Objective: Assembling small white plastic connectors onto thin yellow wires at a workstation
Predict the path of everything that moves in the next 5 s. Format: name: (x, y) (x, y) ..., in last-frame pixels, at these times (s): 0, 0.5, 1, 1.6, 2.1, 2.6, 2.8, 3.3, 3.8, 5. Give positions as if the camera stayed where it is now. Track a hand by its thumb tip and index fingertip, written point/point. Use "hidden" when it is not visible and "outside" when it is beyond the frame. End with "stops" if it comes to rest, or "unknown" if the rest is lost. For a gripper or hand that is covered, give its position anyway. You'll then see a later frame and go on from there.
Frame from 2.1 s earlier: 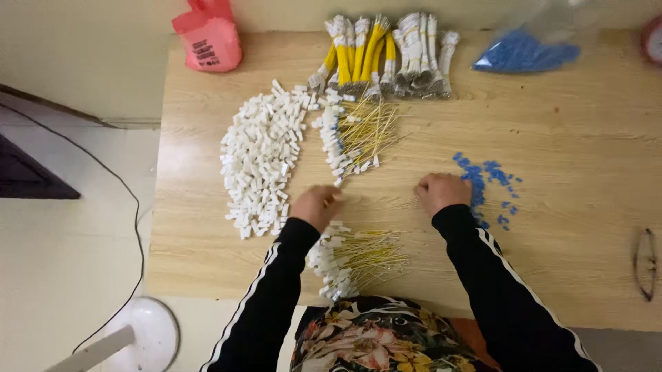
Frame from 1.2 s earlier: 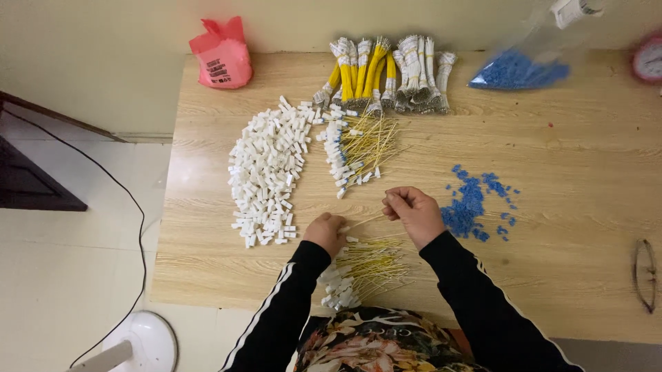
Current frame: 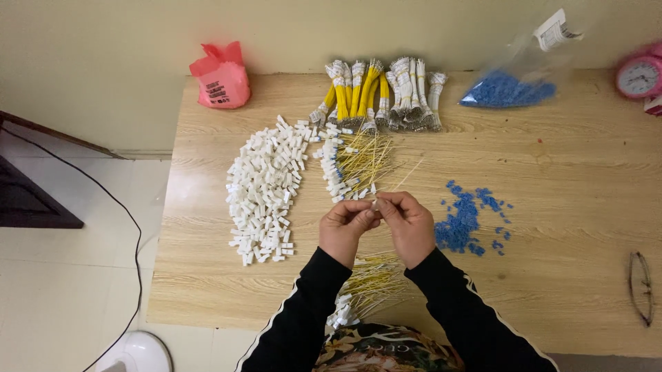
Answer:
yellow wire with white connector: (395, 187) (398, 182) (381, 177) hidden hidden hidden hidden hidden hidden hidden
yellow wire with white connector: hidden hidden hidden hidden (364, 241) (368, 188) (376, 183) (383, 178) (389, 180) (390, 177)
small blue clip: hidden hidden hidden hidden hidden (415, 186) (400, 197) (389, 202) (381, 198) (377, 196)
left hand: (371, 212)/(369, 205) (365, 207)/(364, 202) (361, 188)/(359, 182) (351, 253)/(349, 246) (349, 244)/(348, 238) (341, 207)/(347, 200) (349, 203)/(353, 196) (362, 207)/(364, 197) (371, 209)/(371, 197) (374, 204)/(374, 194)
right hand: (384, 200)/(380, 196) (380, 206)/(373, 197) (396, 195)/(393, 186) (442, 201)/(446, 194) (438, 197)/(442, 196) (418, 185)/(418, 184) (403, 198)/(395, 189) (393, 202)/(389, 196) (386, 199)/(385, 194) (382, 191)/(377, 197)

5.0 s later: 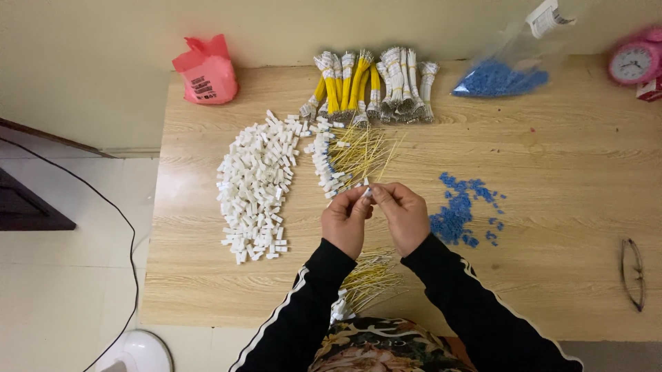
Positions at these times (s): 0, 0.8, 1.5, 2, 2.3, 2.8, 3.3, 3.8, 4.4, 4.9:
bunch of yellow wires with white connectors: (362, 282) (362, 282) (362, 282) (362, 282) (362, 282) (362, 282) (362, 282) (362, 282) (344, 272) (348, 238)
yellow wire with white connector: hidden hidden (373, 228) (378, 234) (376, 231) (374, 172) (348, 177) (361, 165) hidden hidden
left hand: (366, 199)/(366, 189) (345, 252)/(346, 243) (354, 237)/(354, 231) (352, 241)/(355, 234) (360, 238)/(359, 230) (354, 204)/(354, 191) (340, 196)/(343, 186) (348, 179)/(348, 174) (343, 221)/(343, 184) (333, 185)/(342, 167)
right hand: (373, 186)/(369, 192) (419, 213)/(425, 208) (400, 216)/(400, 210) (400, 224)/(399, 219) (390, 228)/(388, 221) (359, 191)/(361, 186) (345, 191)/(342, 184) (356, 198)/(362, 177) (329, 298)/(331, 256) (339, 265)/(339, 221)

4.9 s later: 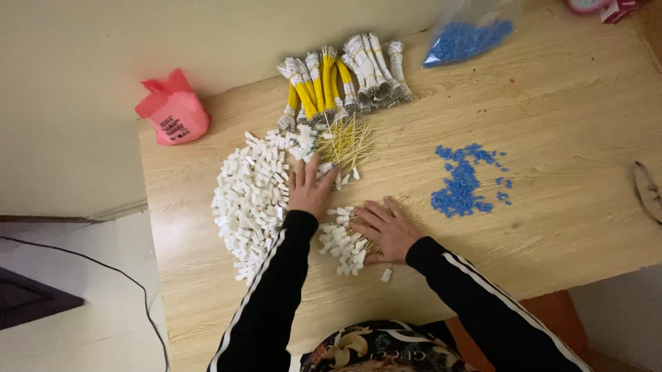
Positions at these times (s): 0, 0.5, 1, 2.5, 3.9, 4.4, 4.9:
bunch of yellow wires with white and blue connectors: (329, 148) (334, 145) (331, 151) (359, 161) (441, 121) stops
yellow wire with white connector: hidden hidden hidden hidden (380, 198) (361, 189) (341, 191)
left hand: (333, 189)/(338, 169) (346, 186)/(341, 173) (339, 217)/(333, 205) (349, 199)/(336, 175) (373, 206)/(373, 202) (343, 212)/(341, 203) (326, 211)/(324, 203)
right hand: (362, 268)/(350, 224) (366, 260)/(362, 229) (426, 220)/(426, 202) (369, 169)/(351, 155) (451, 137)/(438, 108) (424, 188)/(422, 178) (451, 153)/(445, 141)

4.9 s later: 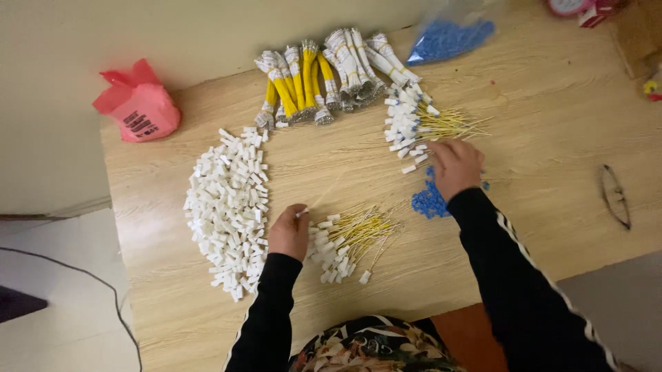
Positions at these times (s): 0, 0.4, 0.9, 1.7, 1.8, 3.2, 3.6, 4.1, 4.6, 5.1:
yellow wire with white connector: (322, 195) (326, 205) (330, 204) (332, 199) (335, 199) (345, 163) (347, 162) (346, 164) (341, 155) (313, 176)
left hand: (306, 216)/(304, 207) (307, 228)/(305, 219) (315, 217)/(311, 207) (312, 211)/(312, 204) (315, 209)/(315, 201) (319, 189)/(320, 180) (324, 188)/(324, 178) (328, 189)/(326, 179) (325, 184)/(324, 174) (308, 194)/(300, 172)
right hand: (433, 157)/(427, 144) (468, 169)/(470, 155) (427, 207)/(427, 193) (415, 187)/(417, 183) (408, 182)/(408, 178) (343, 180)/(335, 174) (340, 177)/(339, 171) (335, 183)/(335, 177) (337, 188)/(329, 173) (402, 201)/(399, 187)

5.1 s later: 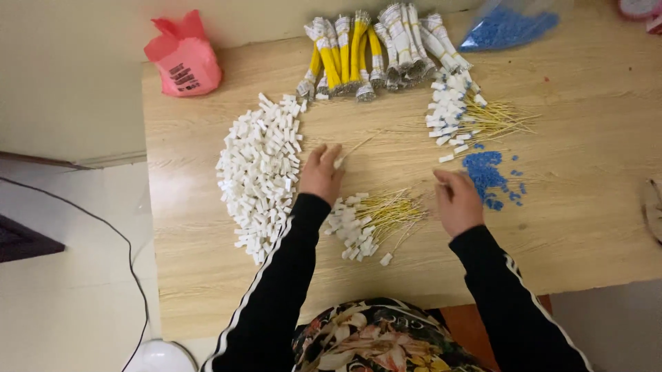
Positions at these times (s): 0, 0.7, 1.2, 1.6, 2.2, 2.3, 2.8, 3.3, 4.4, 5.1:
yellow wire with white connector: (399, 241) (381, 219) (368, 160) (381, 151) (385, 154) (382, 157) (390, 156) (400, 149) (366, 153) (366, 153)
left hand: (342, 170)/(338, 146) (380, 250)/(378, 250) (345, 193)/(346, 183) (361, 184)/(359, 169) (361, 181)/(359, 168) (363, 184)/(359, 170) (372, 181)/(369, 168) (373, 177)/(371, 167) (360, 212)/(357, 194) (370, 209)/(367, 198)
right hand: (437, 188)/(437, 174) (445, 183)/(449, 178) (427, 172)/(430, 168) (378, 174)/(381, 169) (371, 166)/(375, 163) (372, 164)/(375, 164) (383, 163)/(377, 168) (385, 167)/(376, 169) (448, 185)/(457, 180) (452, 178)/(458, 179)

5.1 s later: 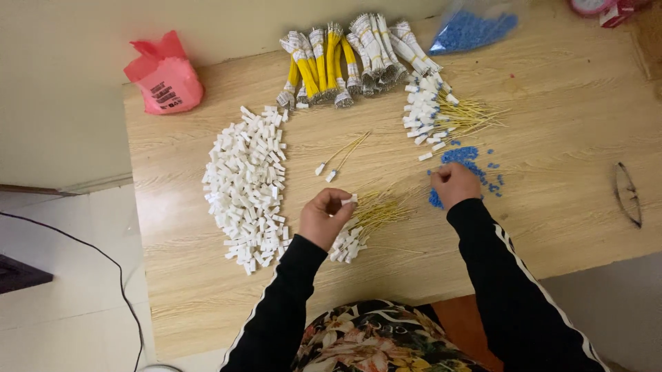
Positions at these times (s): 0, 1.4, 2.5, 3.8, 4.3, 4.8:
yellow wire with white connector: (367, 193) (316, 168) (357, 161) (359, 175) (339, 158) (337, 146)
small blue clip: (430, 173) (388, 166) (351, 176) (357, 179) hidden hidden
left hand: (354, 209)/(350, 199) (305, 177)/(303, 174) (353, 187)/(349, 171) (357, 185)/(355, 174) (338, 176)/(337, 169) (341, 191)/(340, 184)
right hand: (433, 175)/(439, 175) (393, 167)/(389, 159) (359, 178)/(352, 170) (362, 185)/(357, 170) (406, 179)/(408, 165) (428, 182)/(435, 183)

